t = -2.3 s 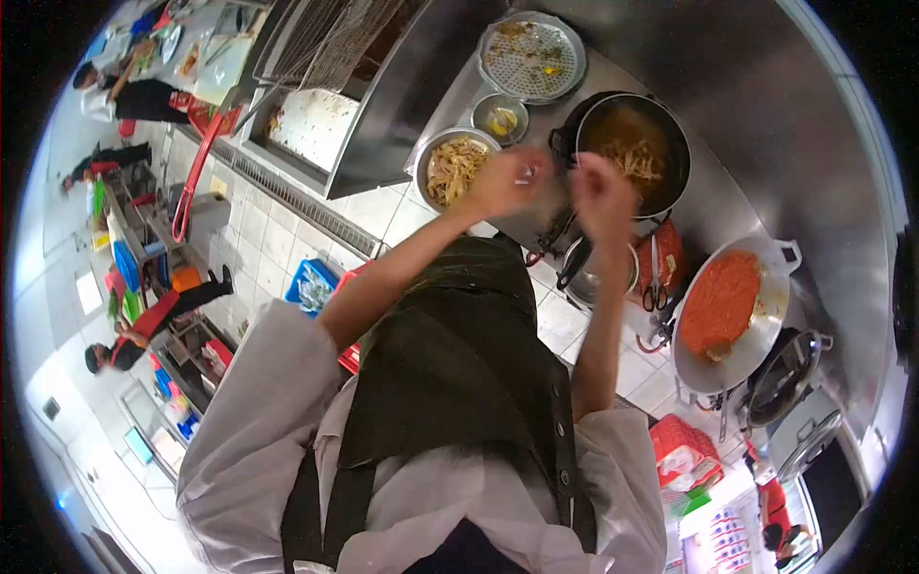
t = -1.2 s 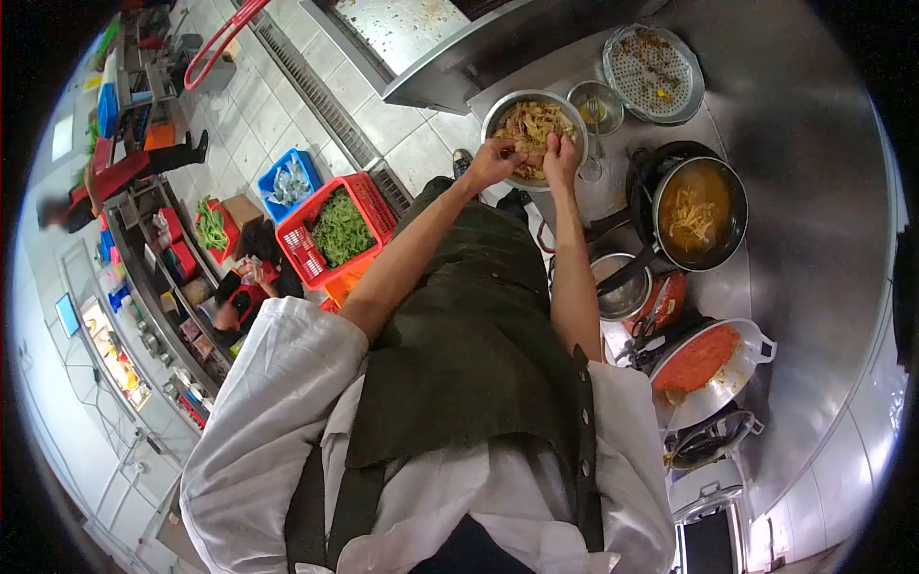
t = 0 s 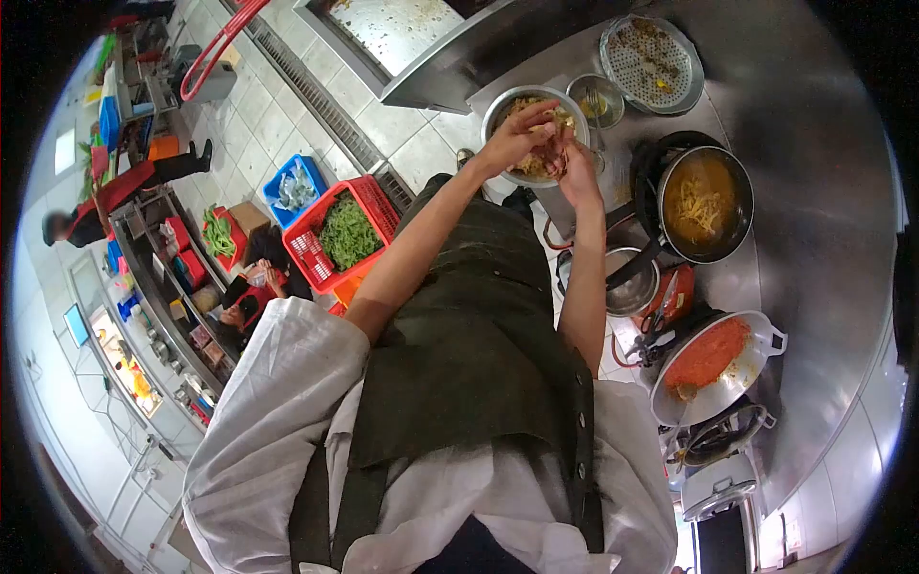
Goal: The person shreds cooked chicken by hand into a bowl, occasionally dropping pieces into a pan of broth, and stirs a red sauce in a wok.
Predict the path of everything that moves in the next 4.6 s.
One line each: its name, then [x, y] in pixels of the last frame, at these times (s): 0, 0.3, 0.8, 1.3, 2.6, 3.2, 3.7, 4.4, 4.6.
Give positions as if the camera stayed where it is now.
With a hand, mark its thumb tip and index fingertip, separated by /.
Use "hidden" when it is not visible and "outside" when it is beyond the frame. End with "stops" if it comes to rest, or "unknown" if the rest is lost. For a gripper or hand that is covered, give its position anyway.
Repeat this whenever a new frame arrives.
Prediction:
small piece of cooked chicken: [553, 141] [551, 150] [543, 133] [550, 131] [531, 144] [527, 139] [529, 130] [533, 139] [534, 154]
left hand: [552, 124]/[560, 112] [537, 125]/[544, 124] [526, 126]/[533, 120] [542, 126]/[547, 127] [535, 158]/[541, 134] [513, 135]/[525, 123] [525, 135]/[538, 126] [525, 134]/[541, 134] [531, 148]/[544, 155]
right hand: [573, 129]/[557, 143] [571, 128]/[558, 149] [557, 133]/[555, 125] [555, 145]/[563, 121] [563, 152]/[554, 149] [541, 155]/[547, 136] [543, 154]/[548, 144] [552, 139]/[548, 118] [545, 155]/[541, 138]

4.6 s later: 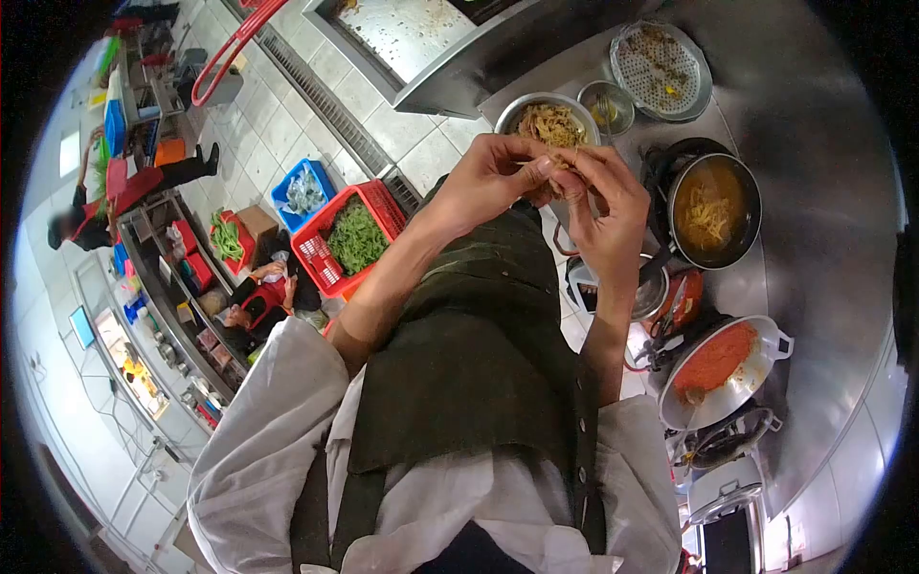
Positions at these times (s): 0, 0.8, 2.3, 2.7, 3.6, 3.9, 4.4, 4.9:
small piece of cooked chicken: [556, 168] [552, 304] [570, 270] [562, 282] [667, 235] [699, 219] [727, 227] hidden
left hand: [553, 162]/[564, 169] [564, 303]/[554, 315] [567, 272]/[574, 260] [566, 283]/[574, 273] [591, 172]/[599, 166] [707, 219]/[709, 216] [708, 223]/[714, 213] [531, 151]/[539, 128]
right hand: [567, 170]/[563, 153] [568, 313]/[573, 306] [600, 317]/[592, 322] [576, 320]/[580, 310] [609, 174]/[604, 159] [707, 226]/[705, 216] [743, 232]/[742, 229] [580, 166]/[592, 156]

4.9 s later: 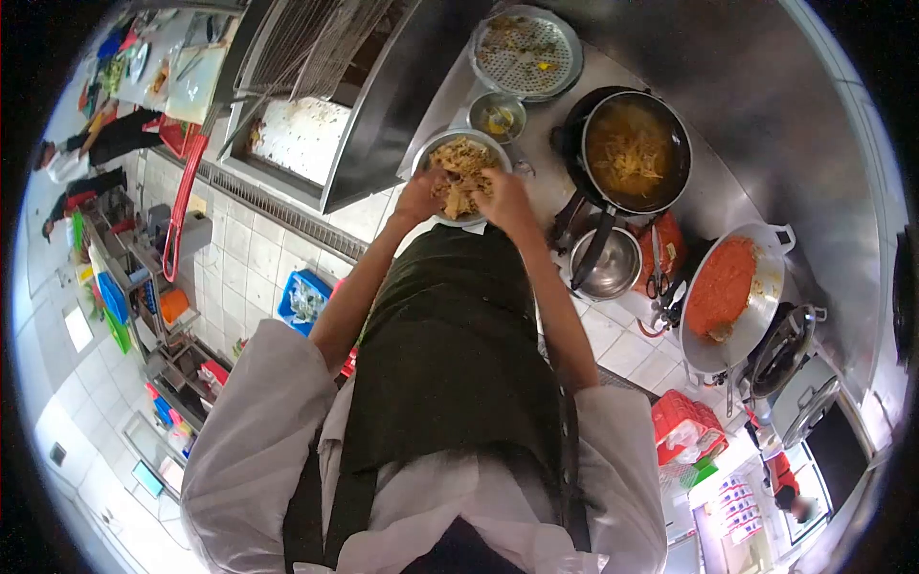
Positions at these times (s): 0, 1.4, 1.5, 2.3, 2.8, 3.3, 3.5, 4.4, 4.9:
left hand: [443, 194]/[441, 171] [442, 186]/[449, 178] [445, 188]/[454, 181] [427, 193]/[437, 188] [453, 177]/[458, 181] [450, 179]/[455, 181] [443, 179]/[450, 183] [446, 190]/[446, 190] [442, 187]/[444, 188]
right hand: [480, 188]/[488, 173] [451, 187]/[458, 175] [450, 188]/[460, 173] [475, 188]/[475, 177] [466, 190]/[468, 184] [460, 183]/[461, 183] [467, 180]/[467, 176] [455, 188]/[456, 200] [446, 193]/[446, 197]

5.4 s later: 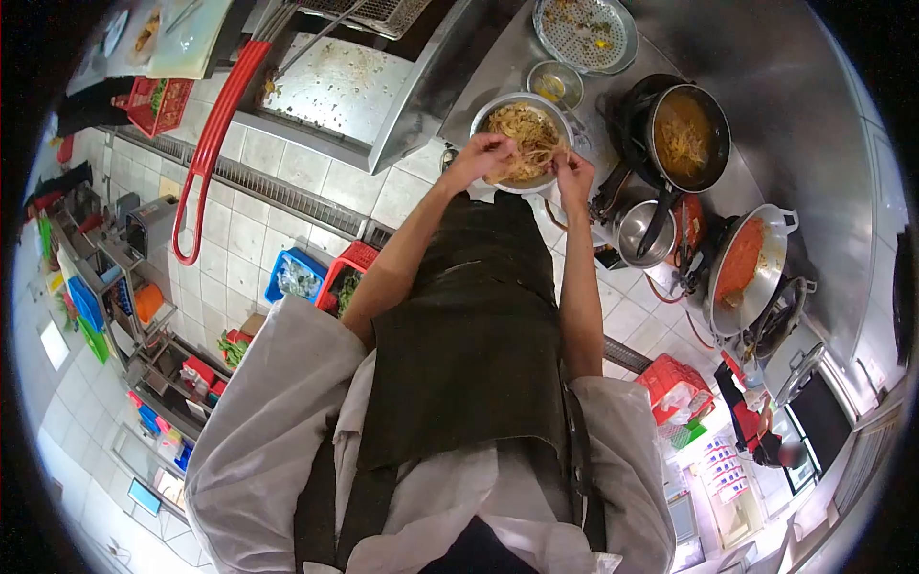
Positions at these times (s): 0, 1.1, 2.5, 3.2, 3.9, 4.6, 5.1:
large piece of cooked chicken: [543, 158] [737, 151] [729, 151] [715, 153] [713, 157] [701, 138] [582, 149]
left hand: [516, 147]/[518, 153] [722, 150]/[711, 139] [722, 153]/[715, 145] [717, 156]/[703, 142] [708, 143]/[697, 133] [701, 121]/[706, 128] [577, 154]/[577, 145]
right hand: [554, 152]/[549, 162] [742, 156]/[731, 148] [732, 146]/[719, 146] [715, 159]/[710, 151] [717, 156]/[711, 152] [713, 156]/[705, 140] [582, 162]/[577, 157]

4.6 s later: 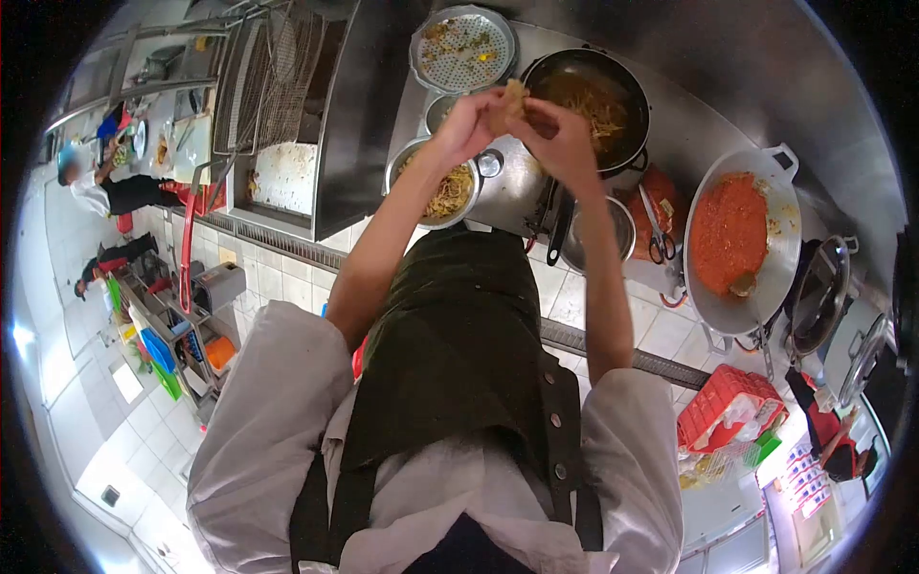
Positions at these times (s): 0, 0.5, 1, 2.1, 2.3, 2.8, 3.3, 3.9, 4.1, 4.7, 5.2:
large piece of cooked chicken: [507, 108] [428, 177] [406, 206] [405, 198] [412, 194] [408, 195] [427, 176] [581, 118] [600, 114] [590, 91] [585, 83]
left hand: [500, 90]/[523, 92] [422, 184]/[423, 175] [395, 200]/[402, 198] [398, 191]/[410, 194] [401, 190]/[409, 188] [398, 190]/[403, 191] [395, 187]/[402, 188] [556, 109]/[552, 113] [584, 113]/[582, 107] [589, 97]/[572, 90] [581, 82]/[575, 81]
right hand: [516, 120]/[518, 106] [429, 189]/[431, 185] [407, 198]/[412, 189] [405, 196]/[412, 197] [413, 189]/[419, 188] [407, 186]/[406, 192] [426, 168]/[428, 174] [568, 119]/[563, 125] [594, 112]/[594, 116] [588, 93]/[596, 86] [582, 83]/[583, 75]

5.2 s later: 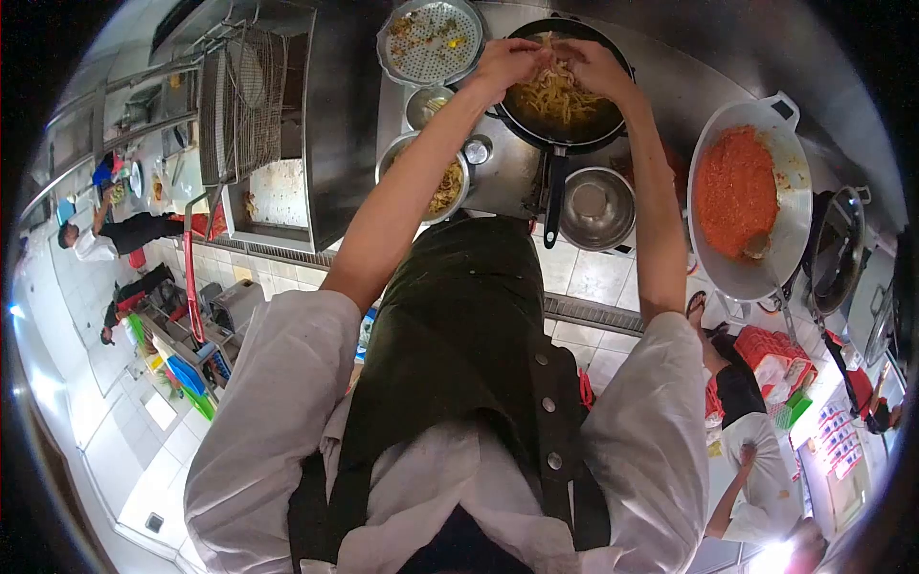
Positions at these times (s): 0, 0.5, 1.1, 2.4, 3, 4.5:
large piece of cooked chicken: [554, 53] [561, 63] [554, 69] [554, 98] hidden hidden
left hand: [549, 53]/[544, 53] [556, 59]/[545, 63] [557, 71]/[550, 57] [546, 101]/[548, 96] [431, 191]/[440, 186] [377, 219]/[380, 212]
right hand: [550, 54]/[551, 45] [574, 64]/[578, 59] [561, 73]/[566, 63] [550, 101]/[542, 94] [440, 188]/[444, 189] [381, 224]/[379, 217]

